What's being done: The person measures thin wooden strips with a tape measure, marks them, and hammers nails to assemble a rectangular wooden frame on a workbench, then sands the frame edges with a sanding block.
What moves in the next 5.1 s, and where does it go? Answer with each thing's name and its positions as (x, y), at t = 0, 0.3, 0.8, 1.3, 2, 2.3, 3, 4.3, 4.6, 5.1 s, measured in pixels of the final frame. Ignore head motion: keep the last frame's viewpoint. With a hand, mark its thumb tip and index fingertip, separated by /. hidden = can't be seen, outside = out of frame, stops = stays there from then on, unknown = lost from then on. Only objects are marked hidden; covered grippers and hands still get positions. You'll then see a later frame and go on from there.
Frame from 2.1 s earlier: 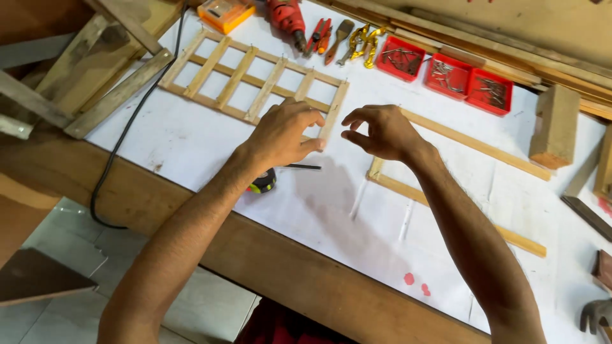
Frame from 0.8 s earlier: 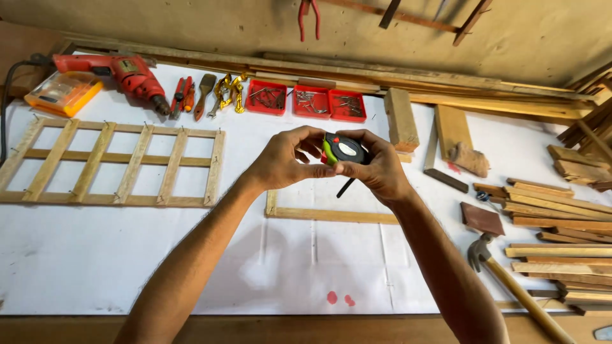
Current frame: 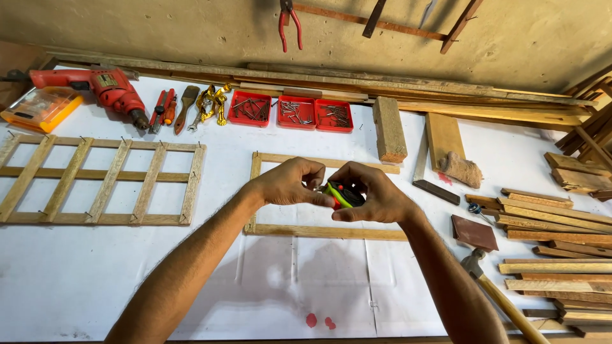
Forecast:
black and green tape measure: (344, 195) (351, 175) (324, 153) (328, 152) (329, 155) (329, 155) (319, 145) (94, 263) (101, 280) (101, 280)
left hand: (328, 210)/(310, 190) (279, 163)/(267, 165) (263, 145)/(262, 145) (264, 158)/(262, 155) (265, 158)/(264, 154) (264, 159)/(263, 156) (249, 136)/(247, 129) (76, 260)/(70, 250) (71, 217)/(68, 212) (172, 129)/(168, 127)
right hand: (336, 216)/(335, 183) (345, 189)/(342, 172) (314, 161)/(314, 155) (320, 160)/(319, 155) (319, 158)/(317, 154) (319, 159)/(317, 155) (310, 152)/(314, 134) (83, 294)/(68, 248) (84, 260)/(76, 220) (170, 138)/(175, 127)

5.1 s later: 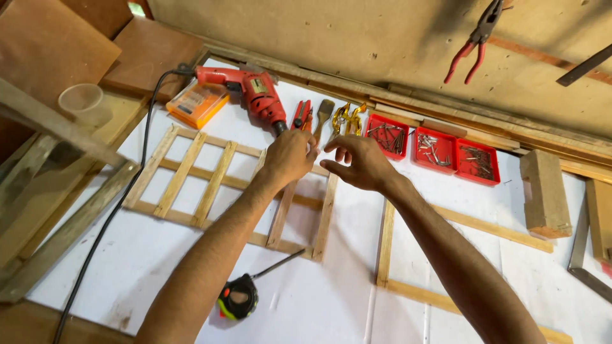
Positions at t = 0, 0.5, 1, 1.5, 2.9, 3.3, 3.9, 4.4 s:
wooden-handled paintbrush: (323, 117) (331, 109) (349, 112) (426, 209) (426, 191) (442, 245) (604, 304) (604, 292)
left hand: (318, 150)/(314, 146) (325, 127)/(320, 134) (331, 127)/(321, 118) (420, 216)/(426, 194) (364, 275)/(363, 217) (411, 271)/(408, 246) (534, 302)/(552, 295) (520, 292)/(532, 270)
right hand: (323, 164)/(327, 151) (342, 154)/(345, 147) (378, 136)/(388, 116) (415, 242)/(432, 231) (405, 197)/(408, 187) (423, 252)/(419, 241) (578, 299)/(583, 291) (581, 283)/(574, 275)

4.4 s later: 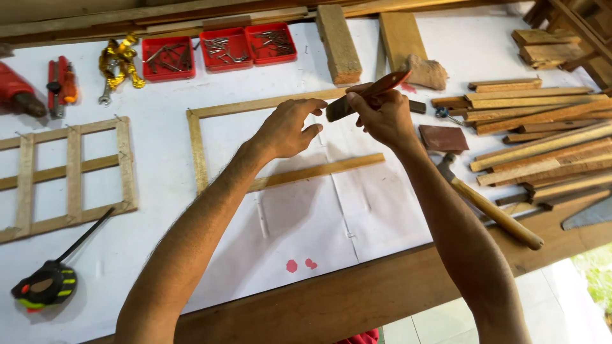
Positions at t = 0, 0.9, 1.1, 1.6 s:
wooden-handled paintbrush: (366, 94) (299, 108) (344, 103) (412, 108)
left hand: (319, 128)/(323, 106) (301, 154)/(281, 119) (345, 147)/(329, 111) (388, 159)/(383, 121)
right hand: (351, 96)/(351, 93) (288, 112)/(286, 104) (334, 104)/(333, 98) (399, 105)/(400, 104)

